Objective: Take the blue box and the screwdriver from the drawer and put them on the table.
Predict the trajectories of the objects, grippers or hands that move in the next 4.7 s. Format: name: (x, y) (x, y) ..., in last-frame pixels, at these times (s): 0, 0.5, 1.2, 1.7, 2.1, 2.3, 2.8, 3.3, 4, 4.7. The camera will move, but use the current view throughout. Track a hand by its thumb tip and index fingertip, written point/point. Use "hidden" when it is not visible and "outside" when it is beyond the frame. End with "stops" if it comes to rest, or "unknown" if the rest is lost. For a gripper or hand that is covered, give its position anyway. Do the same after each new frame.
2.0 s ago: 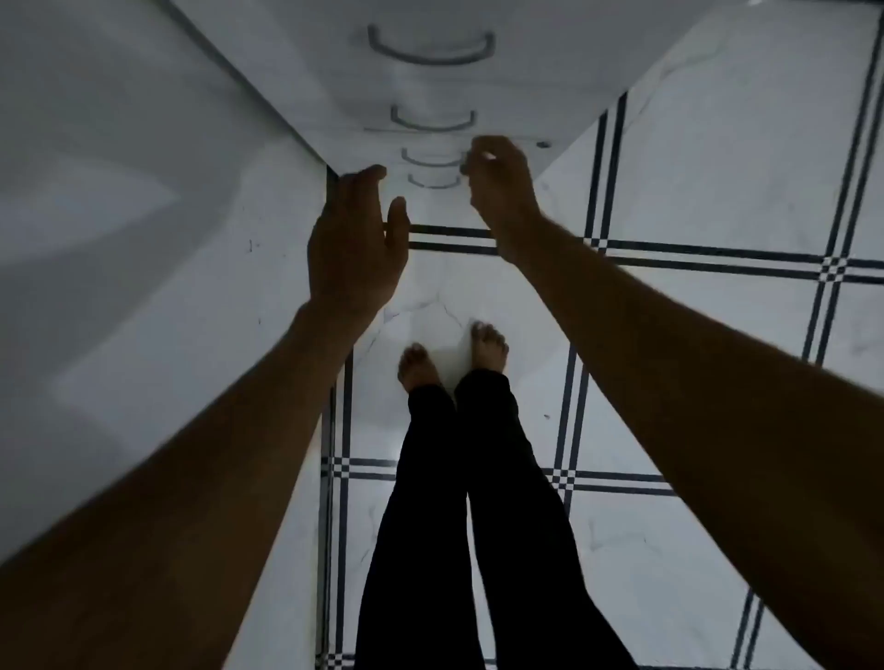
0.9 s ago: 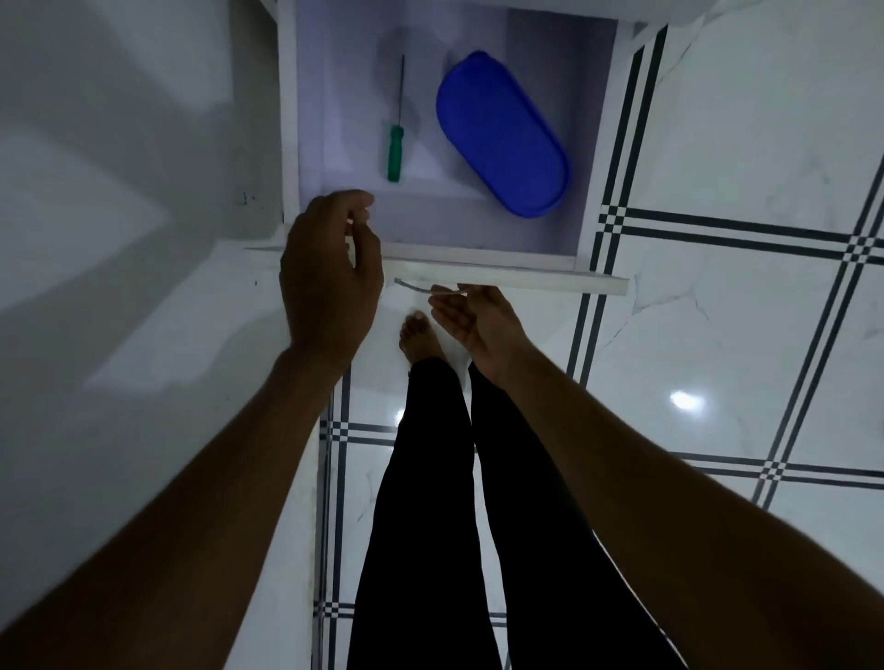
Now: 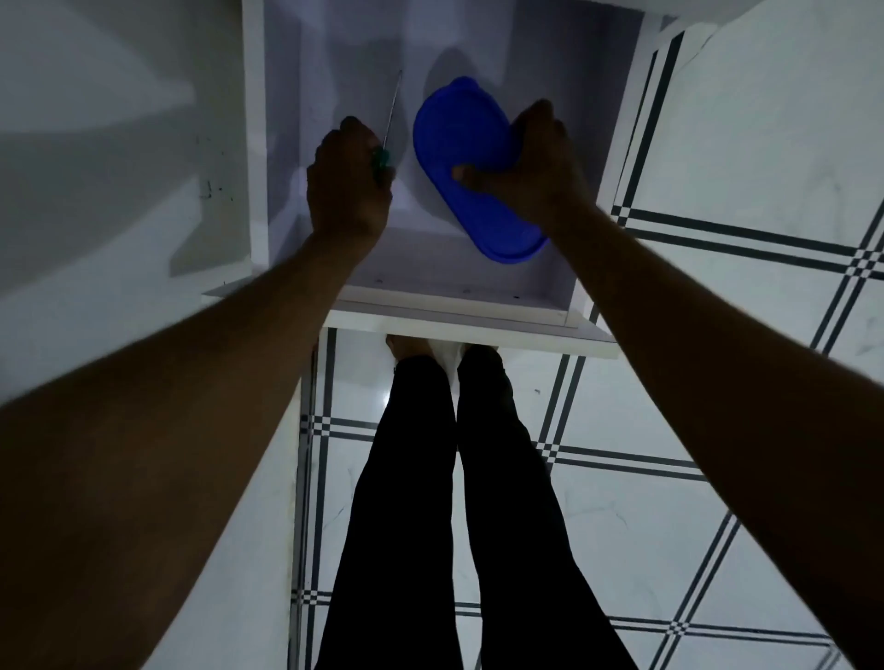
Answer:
white drawer with metal handle: (431, 193) (431, 193) (437, 191) (449, 83) (452, 35) (452, 21) (452, 33) (452, 33) hidden hidden
green-handled screwdriver: (384, 152) (247, 236) (302, 372) (316, 251) (319, 191) (314, 182) (416, 253) hidden hidden outside
oval box with blue lid: (479, 170) (462, 388) (443, 399) (461, 290) (471, 201) (470, 180) (704, 337) hidden hidden outside
left hand: (391, 154)/(365, 135) (267, 250)/(262, 230) (320, 377)/(307, 351) (333, 262)/(321, 238) (334, 203)/(320, 179) (331, 196)/(317, 171) (430, 286)/(409, 205) unknown
right hand: (455, 175)/(513, 132) (461, 361)/(488, 253) (427, 386)/(471, 316) (446, 284)/(509, 162) (452, 201)/(540, 53) (449, 182)/(545, 37) (695, 262)/(720, 208) unknown

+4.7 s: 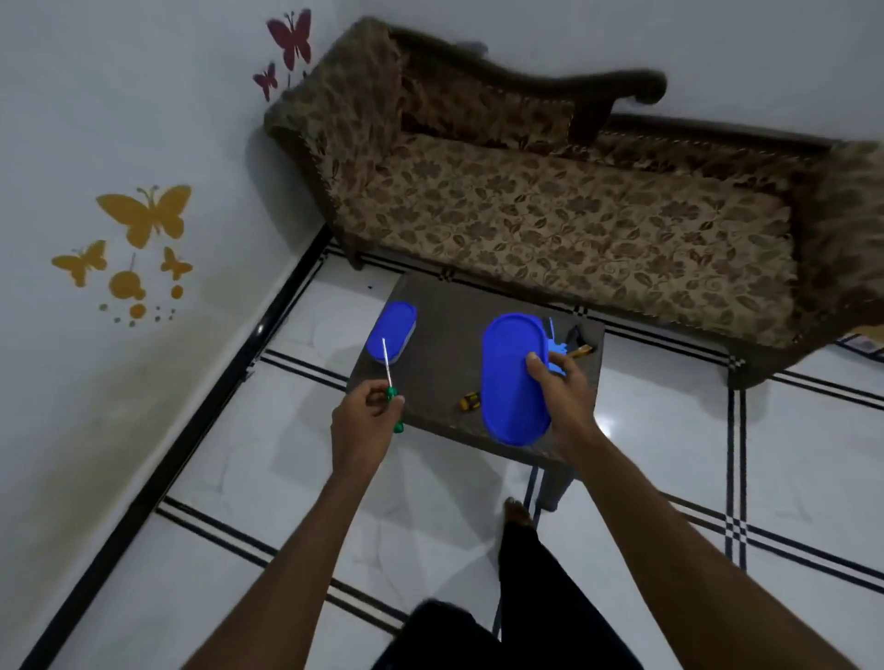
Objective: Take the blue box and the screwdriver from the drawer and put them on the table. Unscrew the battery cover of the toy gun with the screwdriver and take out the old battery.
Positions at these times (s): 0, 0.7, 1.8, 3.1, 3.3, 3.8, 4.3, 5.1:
green-handled screwdriver: (391, 390) (426, 363) stops
oval box with blue lid: (515, 378) (462, 332) (468, 324) stops
blue toy gun: (555, 356) (555, 356) (555, 356) (555, 356) (555, 356) (555, 356) (555, 356) (530, 357)
left hand: (402, 398)/(393, 388) (432, 362)/(425, 362) (455, 345)/(449, 351) (560, 319)/(546, 334) (585, 308)/(572, 328) (595, 316)/(591, 328) (542, 324)/(543, 335) (519, 350)/(519, 368)
right hand: (527, 354)/(537, 355) (467, 323)/(472, 326) (528, 301)/(520, 288) (537, 249)/(511, 247) (531, 245)/(502, 246) (511, 257)/(482, 262) (462, 301)/(445, 317) (490, 338)/(459, 358)

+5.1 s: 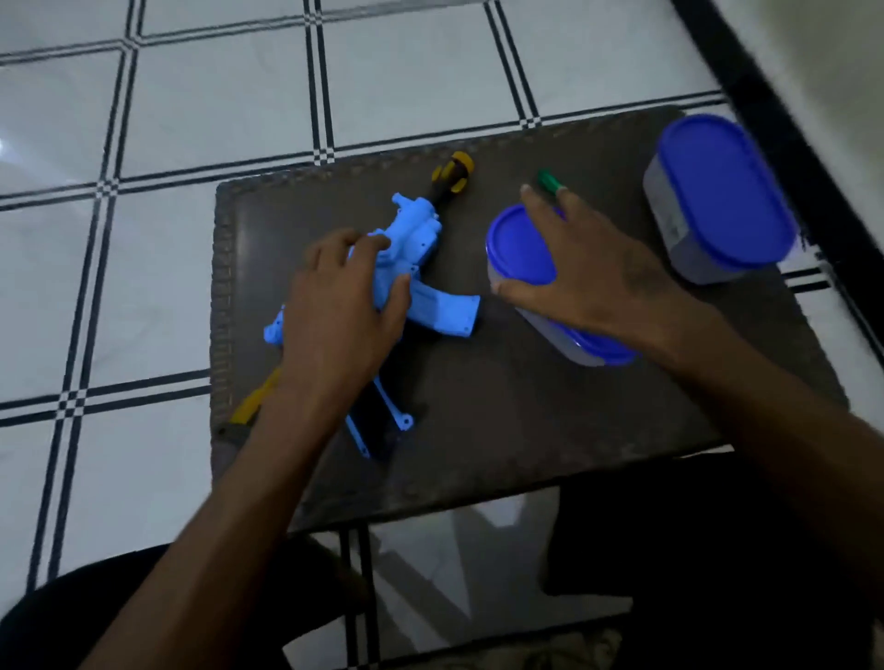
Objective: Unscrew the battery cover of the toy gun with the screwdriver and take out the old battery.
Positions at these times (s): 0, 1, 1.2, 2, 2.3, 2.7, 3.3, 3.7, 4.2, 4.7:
green-handled screwdriver: (555, 187) (555, 187) (555, 187) (555, 187) (555, 187) (555, 187) (555, 187) (544, 182) (531, 214) (503, 378)
oval box with blue lid: (559, 287) (703, 365) (690, 354) (693, 359) (693, 359) (722, 318) (738, 300) stops
oval box with blue lid and label: (718, 198) (718, 198) (718, 198) (653, 128) (662, 135) stops
blue toy gun: (370, 287) (354, 303) (364, 296) (371, 294) (365, 292) (363, 286) (386, 293) (390, 299) (385, 301) (402, 297)
left hand: (401, 275)/(383, 243) (400, 371)/(384, 335) (396, 351)/(378, 306) (398, 268)/(385, 229) (375, 317)/(336, 276) (371, 329)/(323, 286) (403, 324)/(353, 281) (403, 275)/(372, 237) (393, 369)/(347, 299) (425, 371)/(364, 303)
right hand: (492, 281)/(527, 182) (668, 404)/(728, 325) (676, 348)/(728, 297) (648, 153)/(666, 113) (621, 264)/(669, 187) (668, 307)/(738, 237) (640, 224)/(666, 185) (545, 194)/(554, 168) (528, 228)/(525, 197) (508, 362)/(520, 301)

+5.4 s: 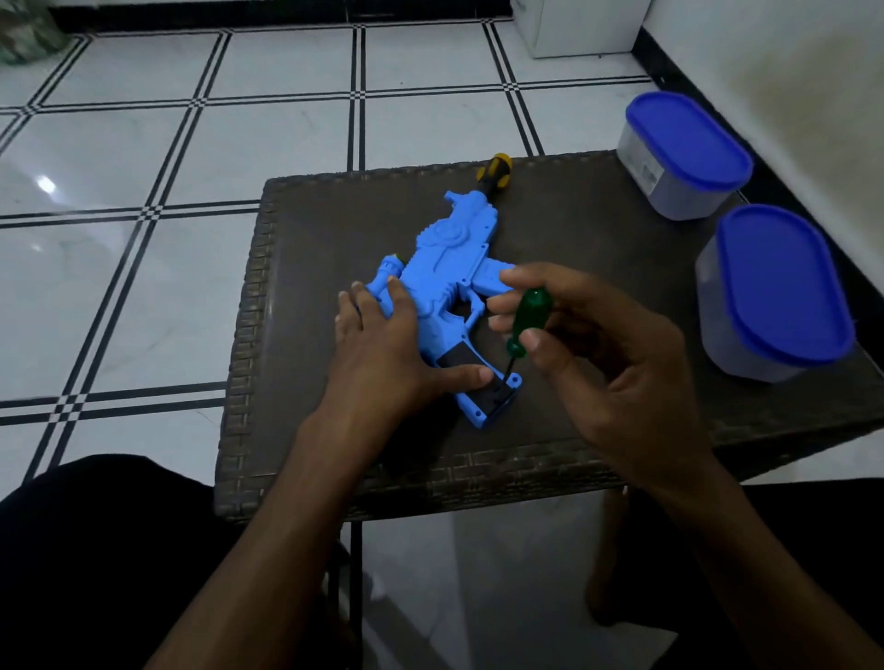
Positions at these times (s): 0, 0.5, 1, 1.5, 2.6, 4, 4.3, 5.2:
left hand: (487, 371)/(392, 272) (489, 372)/(394, 271) (488, 373)/(394, 274) (487, 372)/(393, 272) (487, 371)/(395, 272) (488, 369)/(393, 269) (486, 370)/(391, 270) (492, 372)/(411, 291)
right hand: (525, 338)/(509, 283) (500, 322)/(491, 282) (480, 348)/(479, 316) (489, 342)/(489, 297) (507, 328)/(491, 276) (526, 322)/(503, 282) (498, 331)/(499, 273) (516, 339)/(511, 300)

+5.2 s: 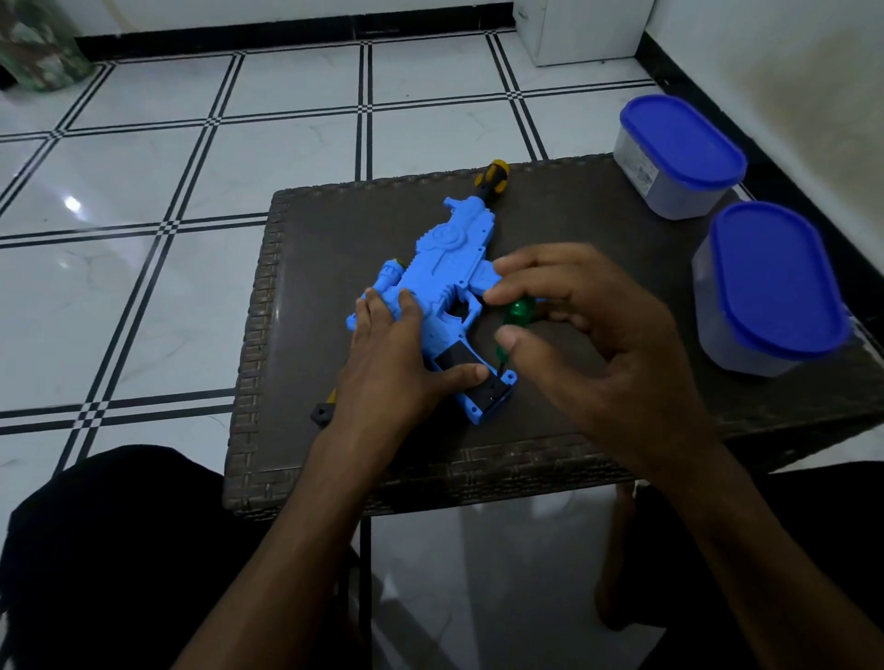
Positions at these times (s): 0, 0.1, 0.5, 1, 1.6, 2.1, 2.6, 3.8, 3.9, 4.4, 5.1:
green-handled screwdriver: (508, 343) (509, 341) (502, 343) (516, 340) (519, 343) (517, 352) (525, 349) (605, 304) (599, 309) (596, 285) (596, 285)
blue toy gun: (434, 287) (432, 288) (433, 289) (434, 286) (433, 285) (433, 285) (433, 285) (434, 288) (435, 287) (424, 291) (421, 258)
left hand: (487, 370)/(410, 294) (487, 369)/(411, 297) (482, 367)/(405, 284) (482, 367)/(404, 284) (483, 367)/(405, 284) (480, 366)/(410, 283) (481, 366)/(417, 289) (485, 370)/(408, 291) (482, 371)/(407, 286) (442, 355)/(367, 285) (422, 309)/(345, 194)
right hand: (502, 334)/(496, 297) (489, 337)/(496, 296) (503, 333)/(489, 297) (513, 323)/(511, 273) (513, 330)/(496, 280) (511, 333)/(472, 297) (491, 345)/(468, 301) (588, 312)/(572, 283) (596, 320)/(570, 296) (544, 305)/(521, 279) (449, 249)/(415, 206)

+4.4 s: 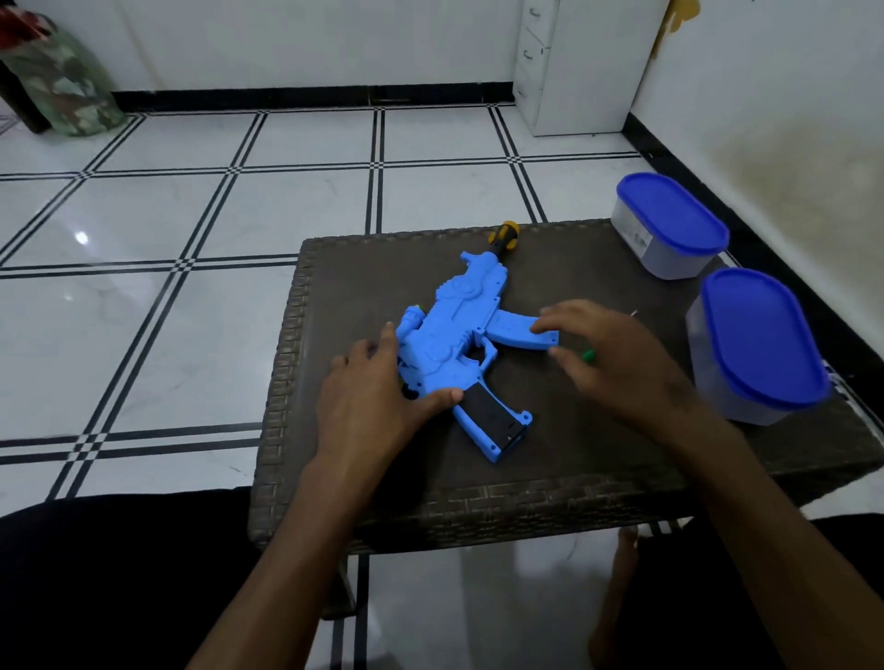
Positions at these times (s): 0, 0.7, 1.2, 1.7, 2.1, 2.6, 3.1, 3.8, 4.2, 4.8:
blue toy gun: (447, 336) (445, 306) (438, 249) (457, 225) (483, 248) (484, 300) (487, 252) (472, 247) (441, 290) (436, 314)
left hand: (465, 394)/(393, 328) (447, 351)/(382, 248) (407, 238)/(380, 196) (407, 201)/(405, 190) (433, 269)/(439, 241) (447, 351)/(454, 331) (438, 290)/(440, 255) (409, 240)/(430, 219) (380, 287)/(397, 283) (377, 315)/(393, 323)
right hand: (557, 352)/(536, 328) (469, 298)/(438, 259) (458, 232)/(441, 189) (523, 176)/(580, 131) (525, 201)/(547, 211) (541, 272)/(558, 258) (547, 198)/(565, 199) (518, 160)/(553, 148) (469, 236)/(491, 228) (499, 341)/(495, 300)

